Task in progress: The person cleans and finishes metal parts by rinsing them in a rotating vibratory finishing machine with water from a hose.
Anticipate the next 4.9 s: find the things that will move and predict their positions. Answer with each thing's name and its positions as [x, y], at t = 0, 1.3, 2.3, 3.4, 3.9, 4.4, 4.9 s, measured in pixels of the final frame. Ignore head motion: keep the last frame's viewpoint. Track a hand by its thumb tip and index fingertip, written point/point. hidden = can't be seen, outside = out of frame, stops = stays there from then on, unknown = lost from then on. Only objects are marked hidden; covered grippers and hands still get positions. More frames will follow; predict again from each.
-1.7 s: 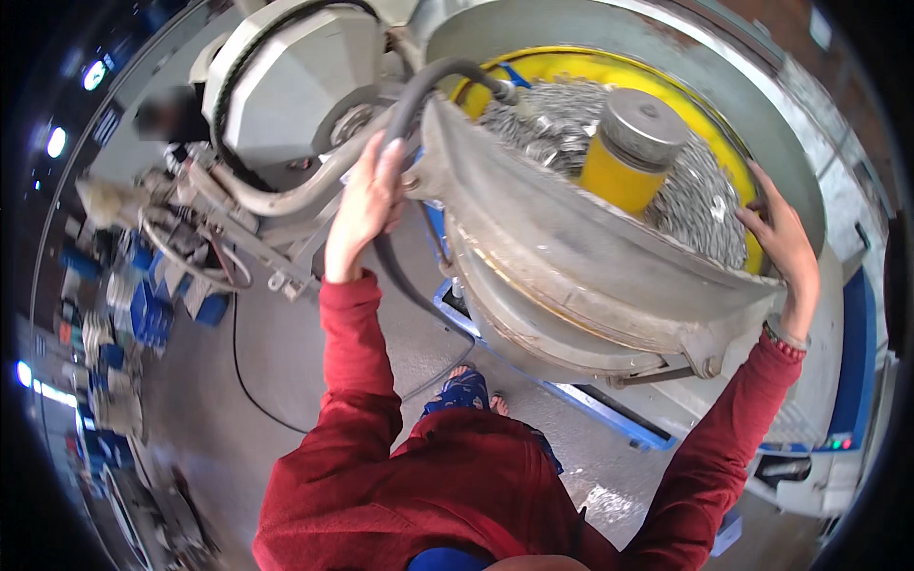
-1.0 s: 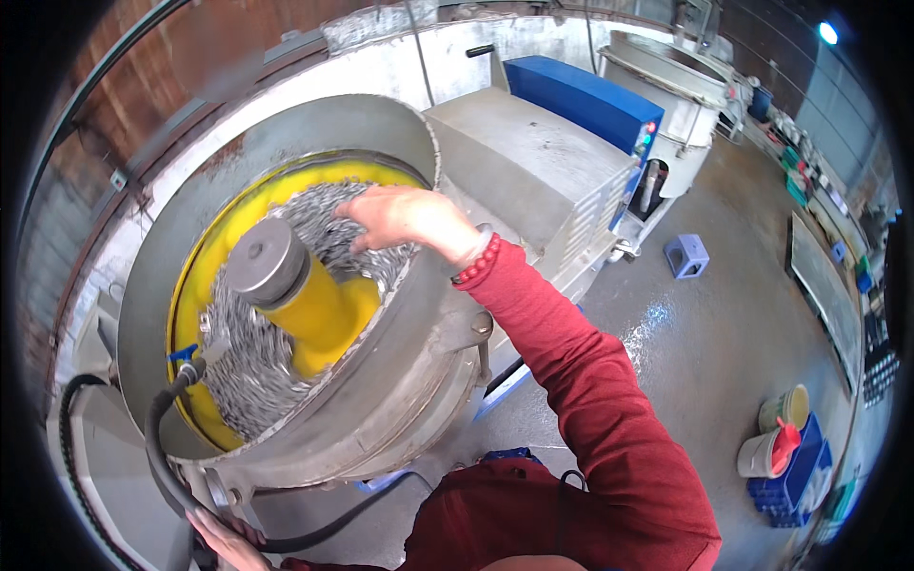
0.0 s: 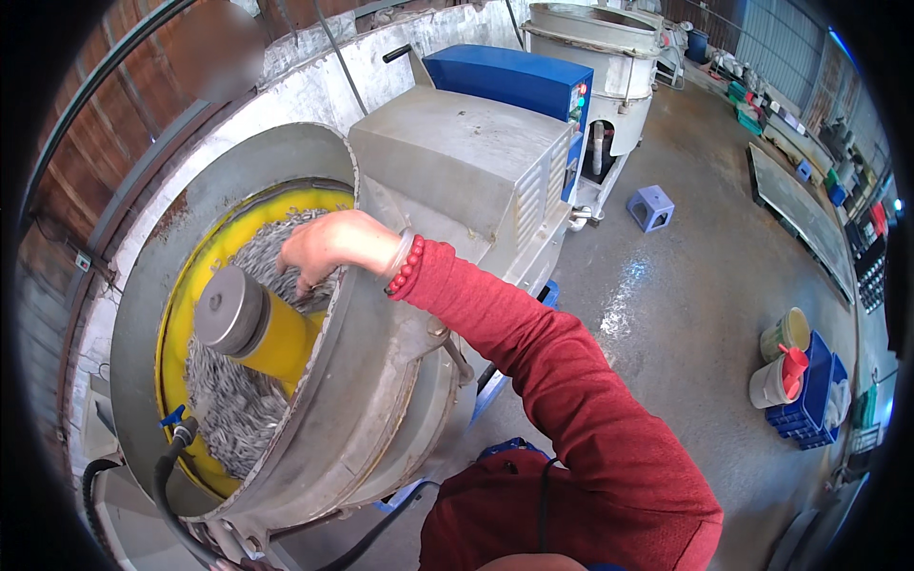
dark grey water hose with blue valve: [174, 525] [169, 513] [202, 539] [211, 550] [209, 554] [209, 563] [215, 562]
left hand: [218, 557]/[211, 556] [212, 548]/[202, 543] [221, 553]/[218, 543] [224, 561]/[216, 544] [224, 564]/[214, 546] outside/[216, 554] outside/[219, 556]
right hand: [307, 298]/[286, 271] [299, 295]/[284, 269] [317, 264]/[289, 245] [314, 275]/[287, 257] [305, 265]/[270, 229] [319, 257]/[280, 232] [316, 259]/[282, 237]

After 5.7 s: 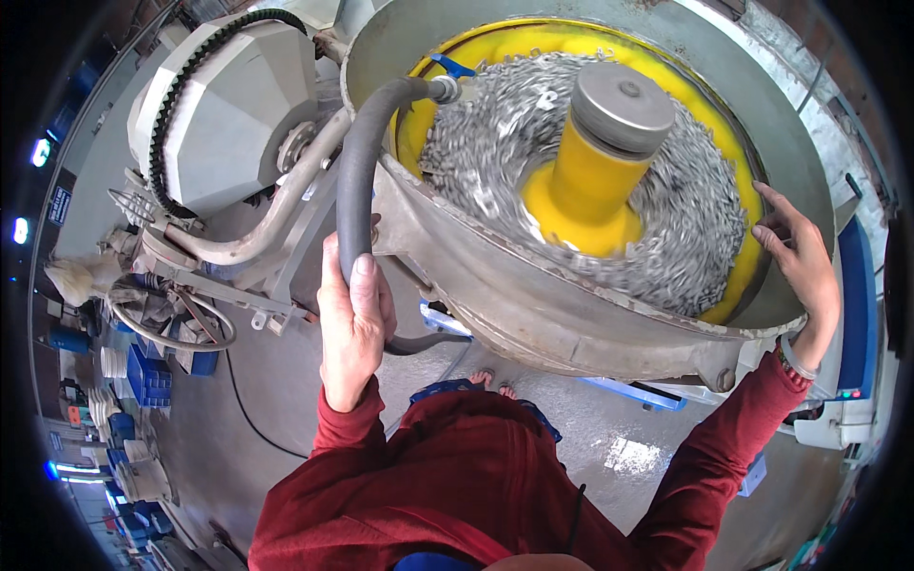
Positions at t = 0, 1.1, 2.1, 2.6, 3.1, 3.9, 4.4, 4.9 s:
dark grey water hose with blue valve: [354, 214] [347, 202] stops
left hand: [361, 253]/[372, 222] [353, 230]/[369, 212] stops

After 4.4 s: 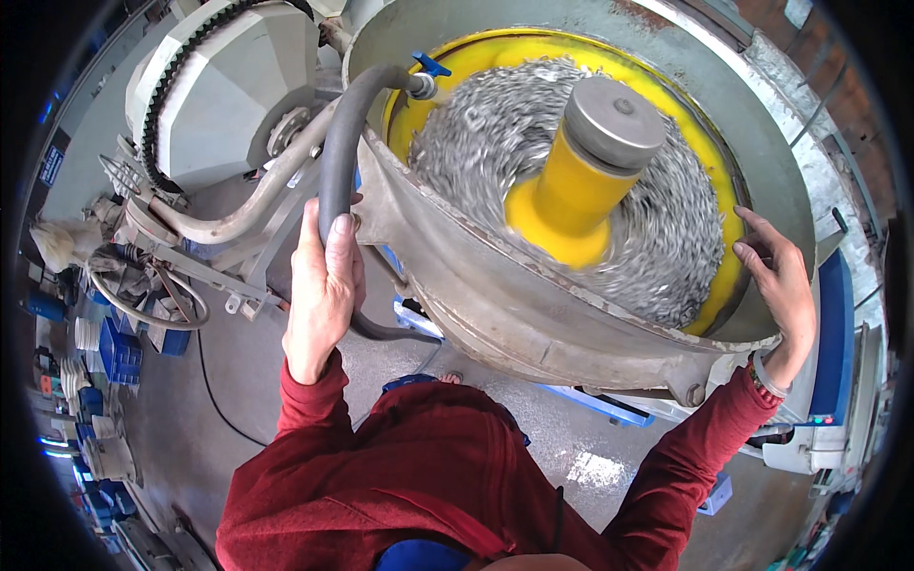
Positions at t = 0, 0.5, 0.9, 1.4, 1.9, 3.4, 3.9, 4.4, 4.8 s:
dark grey water hose with blue valve: [336, 183] [338, 179] [338, 183] [329, 183] [342, 181] [364, 335] hidden hidden hidden
left hand: [339, 213]/[357, 197] [341, 209]/[357, 195] [344, 213]/[359, 199] [342, 209]/[357, 202] [345, 214]/[361, 205] [346, 221]/[337, 197] unknown

